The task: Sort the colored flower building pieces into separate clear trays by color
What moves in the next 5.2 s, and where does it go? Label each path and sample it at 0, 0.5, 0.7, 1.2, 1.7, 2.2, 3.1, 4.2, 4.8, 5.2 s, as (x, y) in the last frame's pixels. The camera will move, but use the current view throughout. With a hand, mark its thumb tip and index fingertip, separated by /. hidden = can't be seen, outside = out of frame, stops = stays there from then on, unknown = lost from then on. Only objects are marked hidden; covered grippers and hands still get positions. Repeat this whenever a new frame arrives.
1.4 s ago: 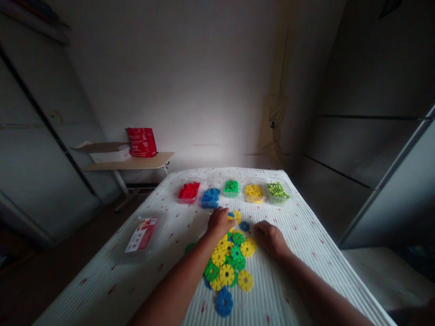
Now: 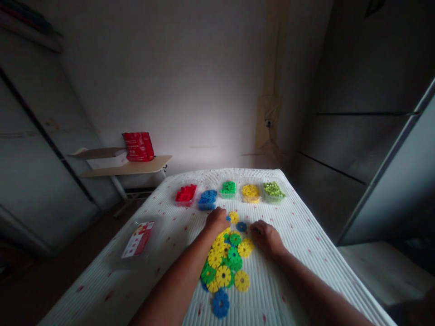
blue flower piece: (228, 218) (220, 211) (217, 209) (209, 202) hidden hidden hidden hidden hidden hidden
blue flower piece: (241, 226) (243, 226) (240, 227) (210, 203) hidden hidden hidden hidden hidden hidden
green flower piece: (188, 253) (188, 253) (188, 253) (188, 253) (188, 253) (188, 253) (188, 253) (188, 253) (189, 247) (225, 236)
left hand: (227, 223)/(226, 219) (241, 232)/(241, 227) (237, 231)/(237, 224) (209, 204)/(211, 201) (185, 237)/(191, 234) (185, 238)/(191, 236) (185, 238)/(191, 235) (186, 246)/(190, 241) (185, 254)/(190, 247) (225, 244)/(228, 230)
right hand: (255, 231)/(251, 233) (256, 229)/(251, 230) (257, 229)/(253, 229) (257, 229)/(252, 230) (243, 225)/(242, 218) (232, 222)/(238, 216) (230, 224)/(231, 217) (248, 232)/(246, 233) stops

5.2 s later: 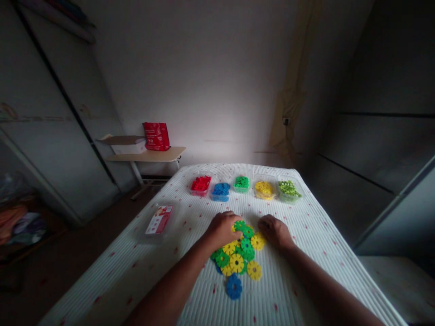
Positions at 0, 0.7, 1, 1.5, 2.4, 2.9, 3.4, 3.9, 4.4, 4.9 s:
green flower piece: (239, 226) (245, 218) (245, 179) hidden hidden hidden hidden hidden hidden hidden
green flower piece: (248, 233) (246, 219) (246, 180) hidden hidden hidden hidden hidden hidden hidden
yellow flower piece: (258, 242) (258, 242) (258, 242) (258, 242) (272, 248) (273, 248) (276, 249) (279, 249) (271, 249) (272, 247)
green flower piece: hidden hidden hidden hidden (265, 241) (265, 243) (265, 243) (265, 243) (260, 247) (251, 254)
left hand: (240, 234)/(243, 222) (246, 222)/(247, 216) (249, 183)/(247, 177) (236, 237)/(236, 231) (229, 261)/(234, 240) (225, 252)/(229, 233) (215, 238)/(218, 233) stops
right hand: (263, 224)/(259, 227) (263, 224)/(260, 227) (263, 224)/(259, 226) (262, 225)/(258, 226) (265, 224)/(258, 222) (267, 223)/(265, 224) (257, 229)/(254, 221) (286, 257)/(279, 251) (274, 259)/(260, 245) (275, 256)/(262, 243)

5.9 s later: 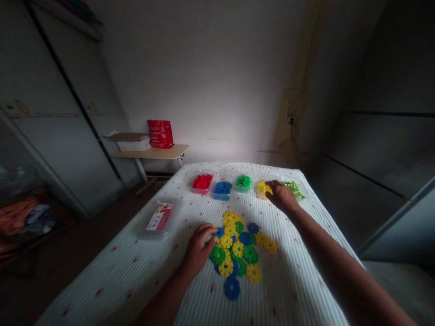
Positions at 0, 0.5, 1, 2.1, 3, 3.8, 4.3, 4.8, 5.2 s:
blue flower piece: (220, 232) (220, 232) (220, 232) (219, 234) (218, 237) (232, 218) (240, 208) (223, 190) hidden
blue flower piece: (253, 228) (253, 228) (253, 228) (253, 228) (253, 228) (256, 226) (242, 208) (224, 191) hidden
left hand: (214, 237)/(218, 232) (212, 237)/(218, 232) (212, 240)/(219, 237) (215, 242)/(219, 238) (216, 244)/(219, 234) (255, 231)/(254, 226) (242, 212)/(242, 203) (218, 195)/(220, 192) (200, 223)/(205, 223)
right hand: (268, 192)/(265, 185) (269, 221)/(269, 225) (269, 220)/(269, 224) (269, 220)/(268, 225) (269, 220)/(269, 225) (268, 220)/(269, 224) (269, 220)/(268, 225) (269, 220)/(268, 224) (257, 236)/(250, 229)

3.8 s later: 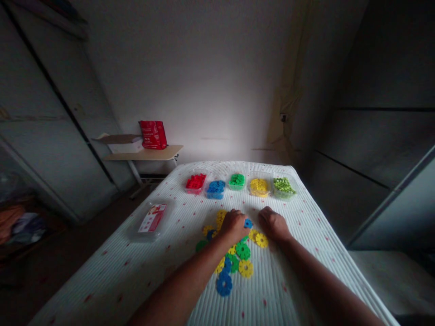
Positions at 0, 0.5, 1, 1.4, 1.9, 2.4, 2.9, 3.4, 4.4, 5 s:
blue flower piece: (225, 217) (233, 206) (216, 190) hidden hidden hidden hidden hidden hidden hidden
blue flower piece: (248, 224) (234, 206) (217, 190) hidden hidden hidden hidden hidden hidden hidden
green flower piece: (244, 236) (244, 236) (244, 236) (244, 236) (246, 235) (248, 224) (232, 225) (236, 181) hidden hidden
green flower piece: (232, 225) (232, 225) (232, 225) (232, 225) (232, 225) (232, 225) (231, 225) (234, 181) hidden hidden
left hand: (247, 228)/(247, 223) (234, 210)/(234, 201) (210, 194)/(213, 191) (193, 223)/(198, 223) (194, 223)/(199, 223) (194, 223)/(199, 223) (194, 223)/(199, 223) (194, 224)/(199, 223) (205, 235)/(211, 231) (214, 246)/(221, 236)
right hand: (260, 216)/(261, 221) (261, 217)/(261, 222) (261, 217)/(261, 221) (249, 233)/(242, 226) (246, 242)/(237, 231) (248, 229)/(243, 223) (230, 230)/(231, 223) (235, 188)/(236, 184) (231, 244)/(224, 234) (236, 270)/(226, 250)

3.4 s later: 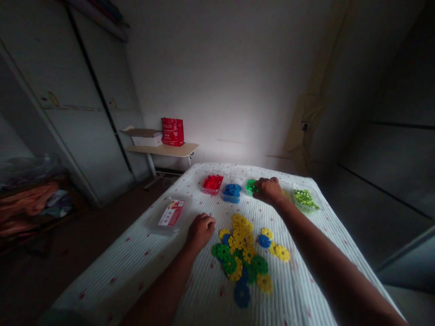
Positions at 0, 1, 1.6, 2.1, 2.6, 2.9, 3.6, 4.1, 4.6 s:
green flower piece: (260, 264) hidden hidden (274, 264) (281, 261) (285, 260) (285, 260) hidden hidden
yellow flower piece: (264, 283) (264, 283) (268, 277) (271, 273) (274, 271) hidden hidden hidden hidden
left hand: (210, 224)/(215, 225) (222, 238)/(228, 235) (231, 251)/(238, 241) (228, 240)/(230, 244) (234, 247)/(237, 245) (230, 249)/(235, 248) (224, 260)/(230, 255) (219, 254)/(228, 251) (214, 250)/(223, 255)
right hand: (255, 194)/(257, 190) (249, 252)/(242, 241) (254, 281)/(244, 257) (280, 246)/(275, 247) unknown

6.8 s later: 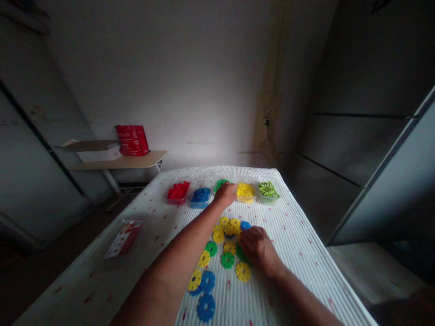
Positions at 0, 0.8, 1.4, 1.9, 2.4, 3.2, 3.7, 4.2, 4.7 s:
green flower piece: hidden (242, 250) (242, 250) (242, 250) (241, 249) (240, 250) (246, 242) (249, 257) (243, 247)
left hand: (235, 194)/(236, 188) (169, 240)/(176, 238) stops
right hand: (242, 240)/(244, 248) (258, 233)/(255, 235) (257, 244)/(255, 238) (243, 248)/(242, 240) (240, 256)/(239, 244) (239, 256)/(241, 247) (243, 250)/(242, 238) (252, 271)/(249, 259) (244, 256)/(245, 253)

